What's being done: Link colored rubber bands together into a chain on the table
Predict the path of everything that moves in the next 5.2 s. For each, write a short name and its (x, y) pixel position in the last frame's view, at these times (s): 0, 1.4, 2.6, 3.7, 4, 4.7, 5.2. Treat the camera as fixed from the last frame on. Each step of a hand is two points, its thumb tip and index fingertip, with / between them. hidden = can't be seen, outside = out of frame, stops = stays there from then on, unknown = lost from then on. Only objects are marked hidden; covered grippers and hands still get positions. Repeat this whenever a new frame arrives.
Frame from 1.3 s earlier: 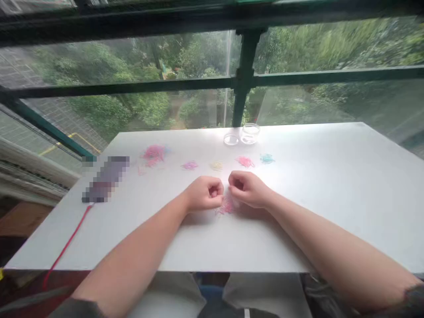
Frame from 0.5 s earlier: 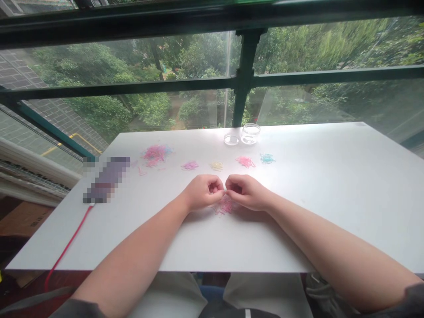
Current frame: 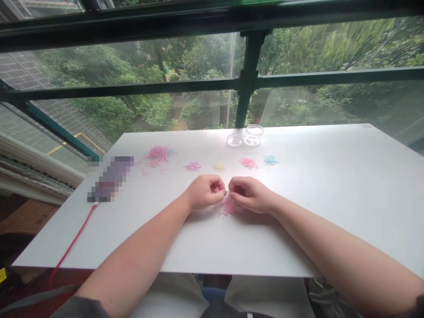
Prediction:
light blue rubber band: (228, 193) (231, 178) (275, 157) hidden hidden hidden hidden
right hand: (234, 197)/(237, 197) (239, 181)/(241, 183) (280, 152)/(276, 158) (239, 200)/(234, 202) (238, 194)/(236, 196) (232, 192)/(234, 195) (235, 189)/(237, 192)

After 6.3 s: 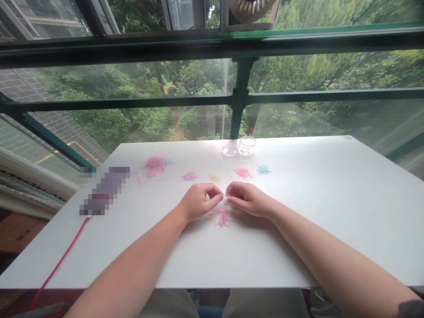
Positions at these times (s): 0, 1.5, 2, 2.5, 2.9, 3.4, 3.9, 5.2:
right hand: (230, 201)/(229, 199) (229, 197)/(232, 199) (232, 197)/(233, 199) (232, 199)/(234, 200) (239, 185)/(242, 186) (234, 194)/(236, 195) (237, 188)/(239, 189) (230, 198)/(231, 199)

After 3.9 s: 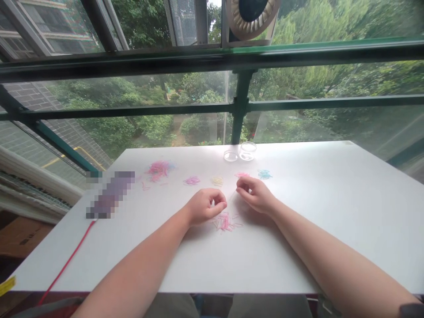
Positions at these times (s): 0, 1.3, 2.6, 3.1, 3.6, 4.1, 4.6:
left hand: (225, 205)/(224, 208) (224, 197)/(224, 199) (217, 190)/(218, 191) (221, 192)/(222, 194) (223, 195)/(223, 197) (222, 196)/(223, 199) (224, 199)/(225, 201)
right hand: (239, 193)/(241, 193) (232, 202)/(233, 204) (234, 208)/(236, 210) (228, 212)/(231, 216) (230, 203)/(230, 205) (233, 200)/(234, 203) (239, 198)/(240, 201)

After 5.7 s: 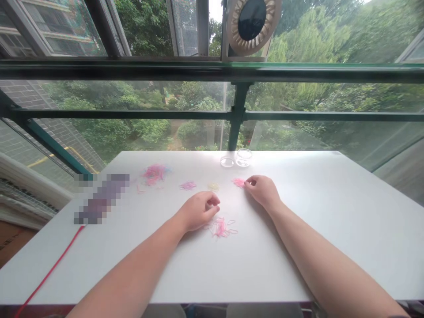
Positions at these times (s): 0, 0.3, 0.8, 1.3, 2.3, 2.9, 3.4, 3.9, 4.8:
left hand: (217, 208)/(218, 206) (217, 208)/(218, 207) (206, 217)/(216, 215) (212, 221)/(214, 218) (216, 214)/(215, 214) (221, 214)/(220, 211) (220, 207)/(219, 208) (220, 204)/(221, 206) (218, 203)/(218, 203)
right hand: (248, 184)/(246, 185) (250, 185)/(245, 184) (249, 185)/(243, 181) (236, 201)/(231, 199) (229, 215)/(230, 220) (223, 209)/(226, 212) (223, 208)/(224, 211) (227, 202)/(227, 205) (233, 195)/(232, 198)

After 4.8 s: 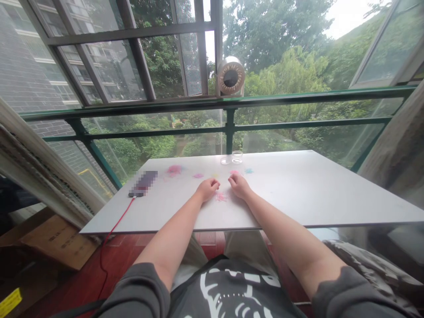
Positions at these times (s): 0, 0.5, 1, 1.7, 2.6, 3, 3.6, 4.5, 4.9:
pale rubber band: hidden hidden hidden hidden hidden hidden hidden (223, 186) (237, 178)
right hand: (229, 179)/(229, 183) (227, 182)/(226, 184) (225, 186)/(225, 188) (226, 187)/(226, 189) (226, 188)/(226, 190) (229, 184)/(229, 185) (231, 181)/(231, 184) (226, 186)/(226, 188) (240, 178)/(239, 181)

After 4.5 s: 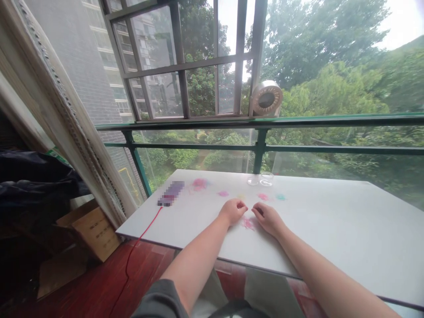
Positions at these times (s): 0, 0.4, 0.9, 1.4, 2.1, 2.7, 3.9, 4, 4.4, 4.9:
pale rubber band: (250, 209) (266, 202) (272, 199) hidden hidden hidden hidden hidden hidden hidden
right hand: (253, 210)/(253, 213) (269, 204)/(268, 206) (274, 199)/(273, 201) (272, 196)/(271, 198) (271, 196)/(267, 196) (260, 218)/(253, 211) (246, 210)/(244, 211) (246, 211)/(244, 212) (249, 211)/(248, 210) (251, 210)/(250, 209)

